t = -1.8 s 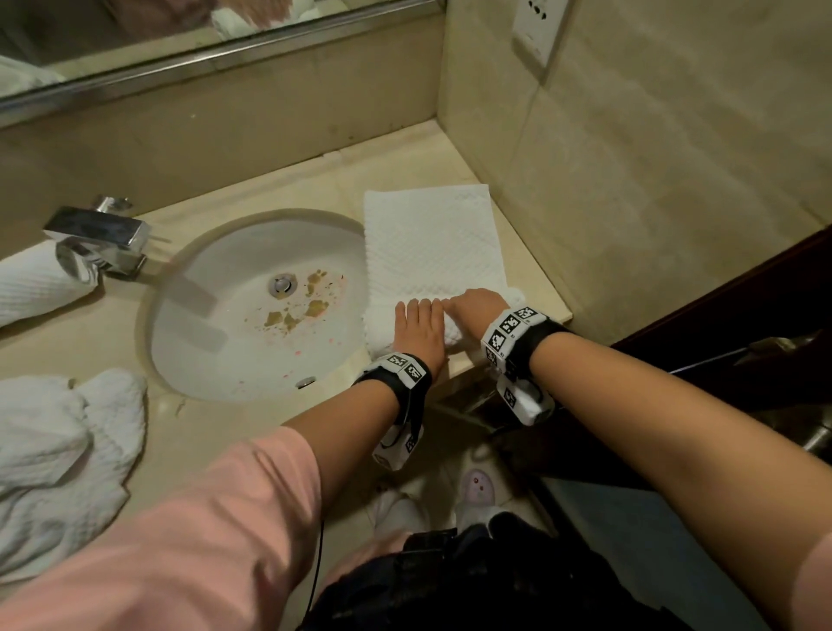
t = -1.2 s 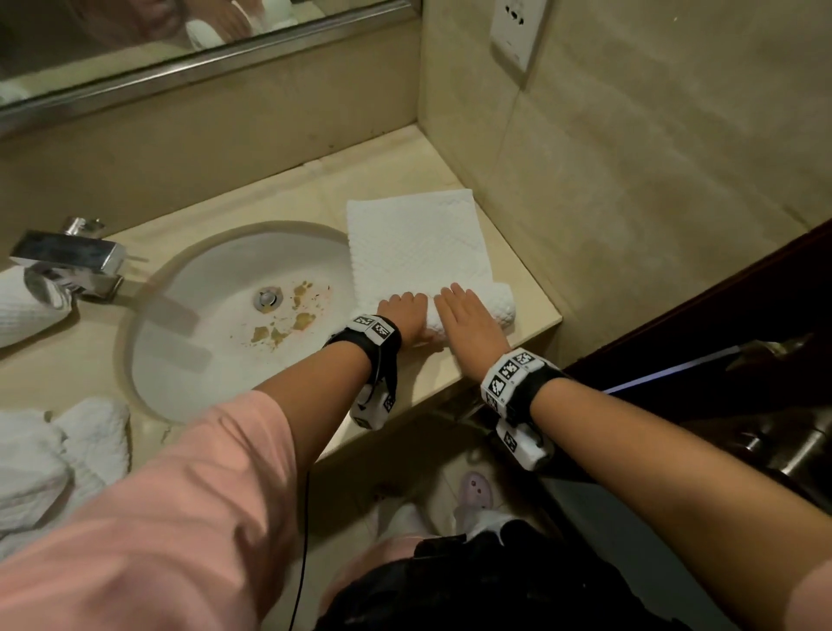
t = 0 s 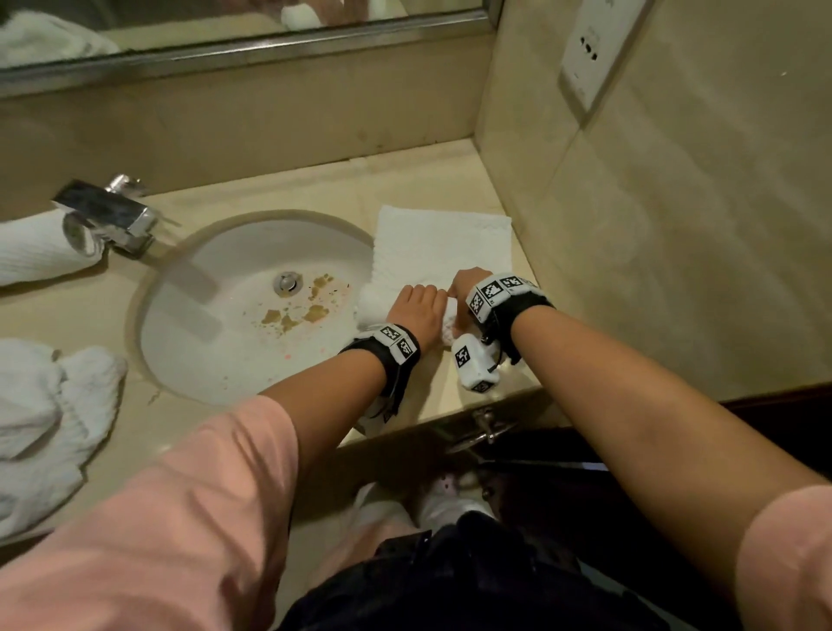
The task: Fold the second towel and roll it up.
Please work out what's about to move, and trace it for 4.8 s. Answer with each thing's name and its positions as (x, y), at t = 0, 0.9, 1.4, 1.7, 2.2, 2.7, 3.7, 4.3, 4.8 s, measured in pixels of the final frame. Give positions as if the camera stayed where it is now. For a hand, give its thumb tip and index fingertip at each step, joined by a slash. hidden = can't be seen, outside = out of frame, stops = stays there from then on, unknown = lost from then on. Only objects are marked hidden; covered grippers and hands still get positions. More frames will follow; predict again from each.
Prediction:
white textured towel: (438, 271) (445, 267) (441, 259) (436, 259) (439, 253) (447, 249) (431, 241) (443, 236) (446, 232)
left hand: (438, 316)/(438, 291) (447, 325)/(437, 284) (447, 312)/(443, 272) (447, 314)/(443, 270) (449, 305)/(445, 264) (450, 284)/(436, 264) (440, 262)/(434, 241) (460, 263)/(437, 231) (460, 257)/(441, 225)
right hand: (452, 325)/(461, 313) (462, 329)/(461, 275) (461, 300)/(449, 269) (470, 298)/(461, 279) (457, 305)/(456, 273) (459, 283)/(457, 251) (454, 271)/(453, 239) (466, 263)/(450, 230) (457, 241)/(450, 225)

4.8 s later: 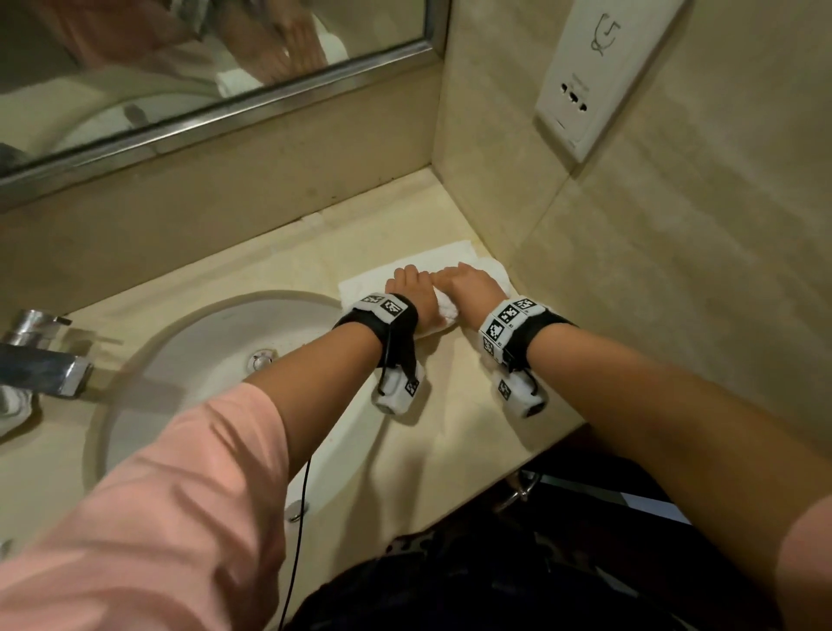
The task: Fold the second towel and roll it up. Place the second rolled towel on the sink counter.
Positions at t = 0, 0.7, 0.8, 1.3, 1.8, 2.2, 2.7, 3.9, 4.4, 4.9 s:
white textured towel: (432, 289) (422, 285) (421, 284) (416, 275) (412, 257) (401, 254) (408, 257) (60, 550) outside outside
left hand: (453, 315)/(423, 280) (412, 302)/(407, 265) (415, 303)/(404, 263) (405, 295)/(401, 253) (399, 289)/(388, 245) (394, 261)/(371, 236) (347, 239)/(370, 271) outside outside outside
right hand: (446, 298)/(433, 278) (450, 316)/(432, 261) (456, 313)/(435, 261) (436, 281)/(430, 261) (443, 273)/(425, 236) (443, 273)/(422, 236) (449, 275)/(428, 244) (140, 435)/(155, 459) outside outside

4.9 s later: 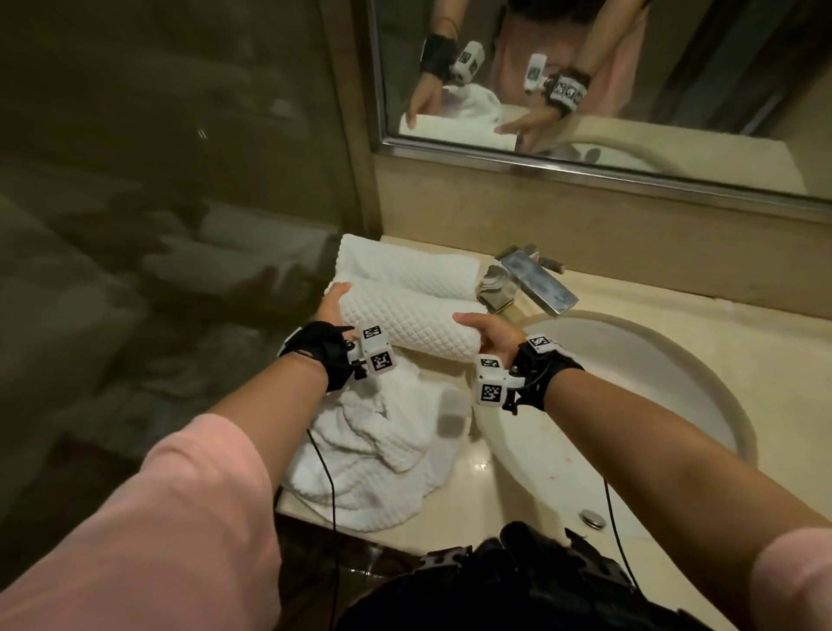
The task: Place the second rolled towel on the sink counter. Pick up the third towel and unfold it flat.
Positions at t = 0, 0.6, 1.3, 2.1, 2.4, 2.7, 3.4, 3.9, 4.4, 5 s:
white textured towel: (408, 320) (388, 325) (389, 318) (373, 329) stops
white towel with embossed flower: (380, 440) (380, 440) (380, 440) (368, 444) (377, 457) (412, 489) outside outside hidden hidden
left hand: (357, 288)/(368, 293) (317, 291)/(340, 335) (338, 291)/(345, 334) (398, 383)/(396, 389) (420, 391)/(426, 406) (460, 437)/(454, 438) outside unknown
right hand: (449, 323)/(448, 325) (427, 323)/(440, 333) (432, 312)/(451, 323) (428, 354)/(438, 388) (417, 369)/(419, 413) (457, 462)/(441, 448) outside unknown

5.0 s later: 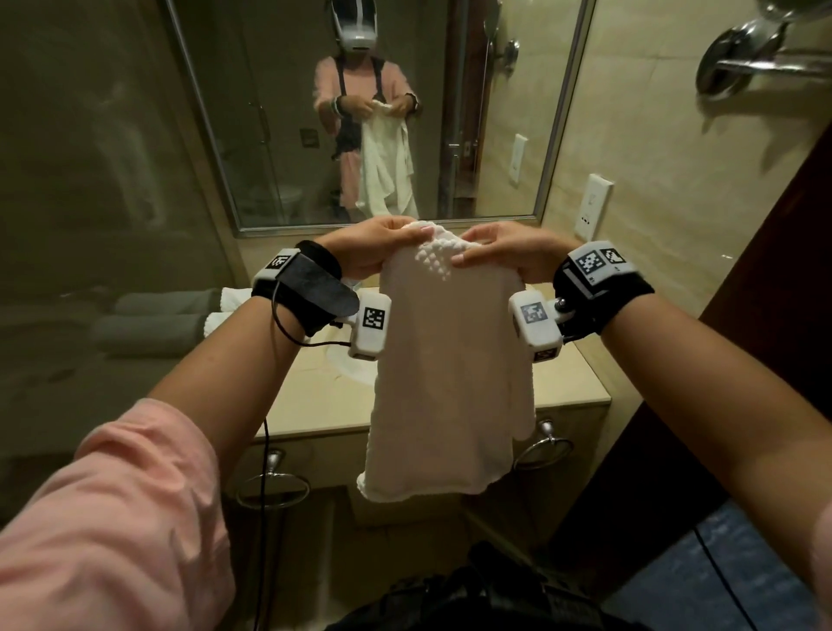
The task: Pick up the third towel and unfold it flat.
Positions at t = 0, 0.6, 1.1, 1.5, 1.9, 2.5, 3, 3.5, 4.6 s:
white towel with embossed flower: (445, 364) (463, 353) (502, 364) (508, 380) (534, 413) (556, 409) (492, 368) (498, 374) (471, 390)
left hand: (431, 228)/(442, 243) (460, 198)/(468, 211) (446, 234)/(450, 246) (458, 291)/(449, 300) (553, 332)/(560, 306) (580, 308)/(582, 297) (520, 266)/(520, 269) (488, 276)/(501, 284) (456, 244)/(466, 257)
right hand: (455, 263)/(450, 258) (506, 335)/(507, 334) (560, 313)/(566, 314) (576, 294)/(584, 285) (552, 306)/(560, 290) (555, 295)/(568, 272) (535, 331)/(529, 340) (520, 264)/(507, 263) (532, 422)/(533, 415)

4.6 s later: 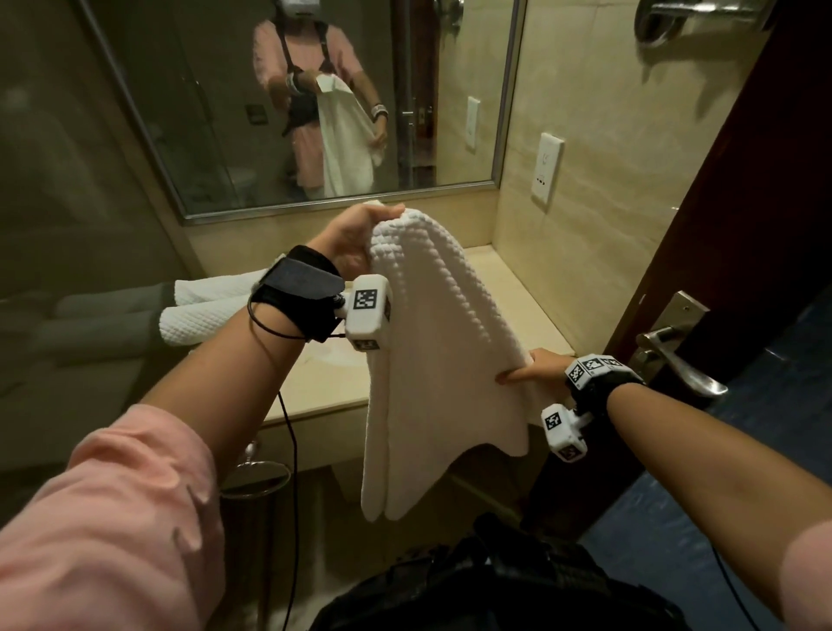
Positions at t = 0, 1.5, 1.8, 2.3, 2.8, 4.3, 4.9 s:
white towel with embossed flower: (435, 358) (430, 368) (444, 358) (437, 344) (440, 290) (433, 313) (434, 317)
left hand: (405, 211)/(416, 224) (323, 240)/(328, 242) (322, 255)/(325, 249) (323, 229)/(321, 222) (341, 204)/(338, 196) (337, 263)/(335, 269) (337, 270)/(333, 268)
right hand: (497, 382)/(499, 375) (606, 278)/(612, 280) (619, 263)/(625, 259) (623, 223)/(617, 220) (550, 171)/(551, 167) (476, 234)/(477, 232) (468, 244)/(471, 238)

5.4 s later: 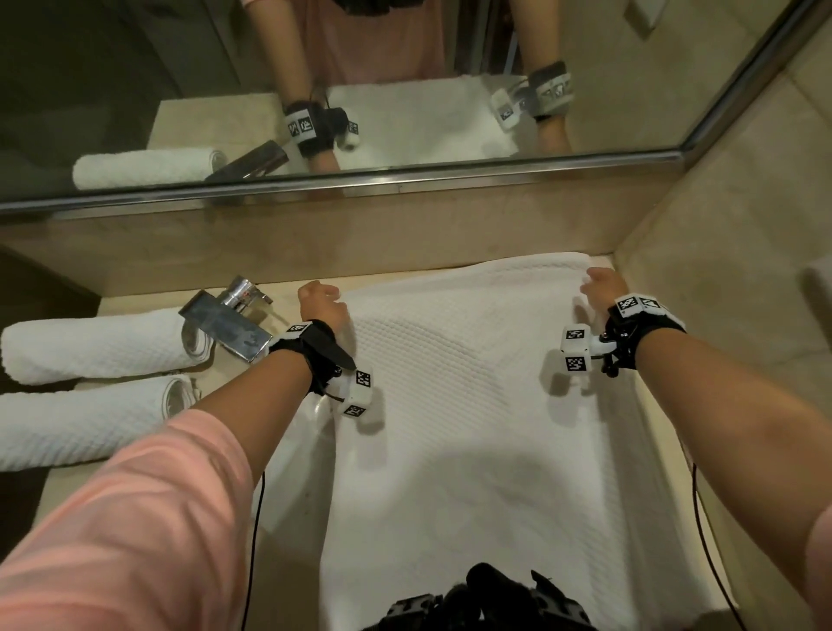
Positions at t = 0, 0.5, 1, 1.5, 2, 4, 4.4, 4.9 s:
white towel with embossed flower: (481, 436) (475, 445) (475, 445) (475, 445) (475, 445) (481, 440) (524, 440) (551, 447)
left hand: (336, 306)/(332, 295) (348, 384)/(352, 383) (324, 439)/(322, 432) (332, 477)/(339, 463) (351, 476)/(348, 485) (385, 427)/(372, 393) (439, 371)/(431, 351) (607, 407)/(606, 355)
right hand: (583, 288)/(586, 274) (559, 347)/(560, 348) (500, 418)/(500, 423) (369, 533)/(379, 552) (308, 615)/(351, 599) outside (550, 603)/(544, 605) (707, 597)/(702, 588)

